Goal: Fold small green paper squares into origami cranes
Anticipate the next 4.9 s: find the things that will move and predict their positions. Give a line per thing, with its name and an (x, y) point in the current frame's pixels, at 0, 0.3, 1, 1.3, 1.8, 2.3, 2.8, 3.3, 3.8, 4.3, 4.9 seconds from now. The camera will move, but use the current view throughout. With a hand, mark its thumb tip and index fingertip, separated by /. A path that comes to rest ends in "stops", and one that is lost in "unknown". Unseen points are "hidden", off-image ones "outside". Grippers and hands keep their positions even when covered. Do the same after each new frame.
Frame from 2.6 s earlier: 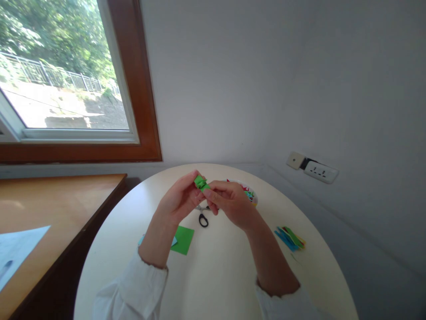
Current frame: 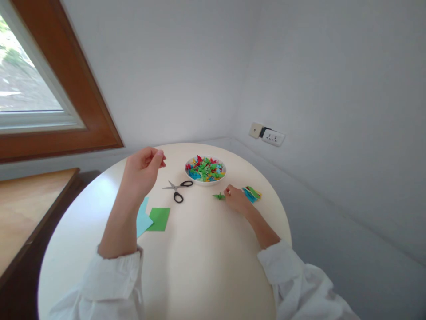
green paper sheet: (158, 220) (158, 220) (158, 219) (160, 220) (179, 224) (185, 228) (186, 226) (188, 225) stops
left hand: (161, 152)/(164, 162) (152, 146)/(156, 157) (152, 225)/(153, 210) (152, 228)/(155, 213) (172, 241)/(178, 232) (177, 242)/(183, 229) (178, 237)/(183, 228) (179, 233)/(184, 234) (180, 246)/(186, 235) (181, 254)/(187, 237) (183, 257)/(186, 235)
right hand: (226, 191)/(225, 193) (231, 183)/(230, 184) (167, 236)/(159, 220) (169, 236)/(162, 225) (184, 238)/(177, 225) (186, 237)/(183, 224) (187, 234)/(185, 223) (192, 235)/(189, 231) (195, 228)/(197, 233) (194, 223)/(194, 227) (194, 222)/(195, 226)

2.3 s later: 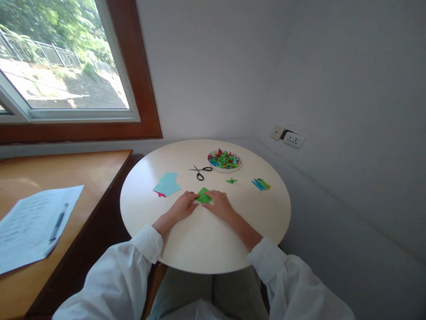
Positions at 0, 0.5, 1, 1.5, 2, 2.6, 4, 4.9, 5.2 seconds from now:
left hand: (197, 204)/(202, 197) (198, 201)/(202, 197) (200, 198)/(203, 201) (200, 205)/(204, 201) (200, 210)/(205, 202) (200, 213)/(204, 201) (199, 213)/(203, 203) (205, 220)/(210, 206) (205, 220)/(210, 206)
right hand: (203, 204)/(203, 194) (205, 202)/(204, 194) (208, 203)/(206, 200) (211, 199)/(212, 202) (210, 195)/(210, 198) stops

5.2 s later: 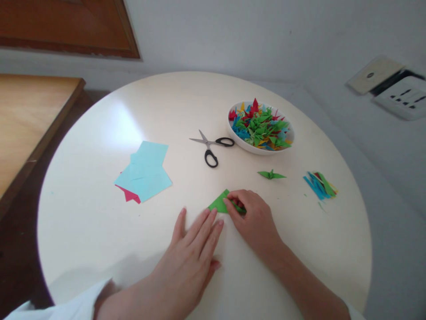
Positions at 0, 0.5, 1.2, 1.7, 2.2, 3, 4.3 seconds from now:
left hand: (214, 255)/(224, 225) (219, 255)/(223, 225) (218, 253)/(221, 224) (223, 246)/(223, 212) (228, 243)/(225, 210) (226, 238)/(228, 213) (226, 232)/(225, 210)
right hand: (227, 198)/(228, 203) (228, 198)/(228, 202) (227, 198)/(228, 198) (227, 198)/(228, 203) (226, 198)/(227, 197) (237, 228)/(223, 211) (238, 220)/(234, 200)

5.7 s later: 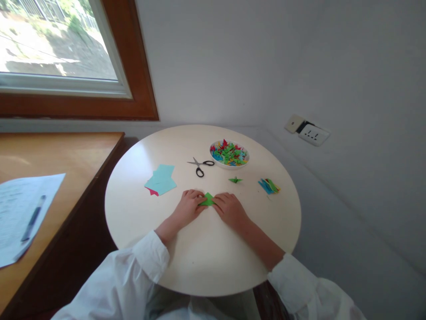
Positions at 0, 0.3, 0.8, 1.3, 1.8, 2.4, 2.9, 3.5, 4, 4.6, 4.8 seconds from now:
green paper sheet: (208, 200) (208, 200) (207, 200) (207, 198) (207, 197) (210, 189) (194, 173) (186, 165) (189, 166) (194, 164) (201, 168)
black-handled scissors: (200, 165) (200, 165) (200, 165) (200, 165) (200, 165) (200, 165) (200, 165) (202, 169) (206, 171) (215, 184) (226, 174)
left hand: (206, 206)/(208, 201) (209, 205)/(210, 204) (204, 203)/(203, 196) (204, 201)/(204, 198) (203, 200)/(205, 197) (205, 195)/(206, 189) (194, 174)/(193, 176) (187, 166)/(186, 167) (186, 163)/(189, 167) (193, 161)/(192, 168) (200, 164)/(198, 173)
right hand: (213, 204)/(211, 202) (211, 204)/(210, 202) (211, 204)/(210, 201) (211, 202)/(211, 201) (211, 198)/(211, 200) (214, 192)/(212, 185) (207, 170)/(204, 170) (205, 173)/(204, 165) (208, 174)/(209, 176) (214, 183)/(211, 184) (215, 179)/(217, 183)

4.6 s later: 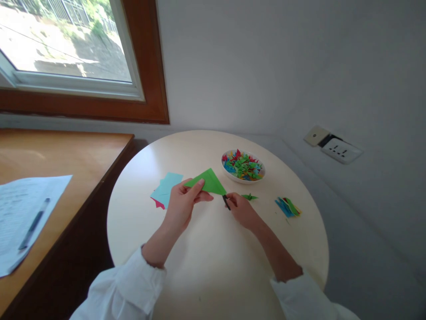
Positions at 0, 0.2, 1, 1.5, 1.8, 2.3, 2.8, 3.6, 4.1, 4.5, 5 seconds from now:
black-handled scissors: (226, 201) (242, 193) (234, 200) (224, 212) stops
left hand: (207, 180)/(205, 185) (214, 182)/(210, 191) (216, 190)/(213, 203) (207, 184)/(207, 191) (208, 185)/(208, 192) (210, 187)/(209, 194) stops
right hand: (225, 199)/(222, 200) (229, 199)/(230, 201) (226, 201)/(226, 214) (221, 214)/(220, 226) (217, 216)/(220, 229) (214, 217)/(219, 230) (214, 217)/(219, 230) (214, 217)/(220, 231) (215, 216)/(222, 230) stops

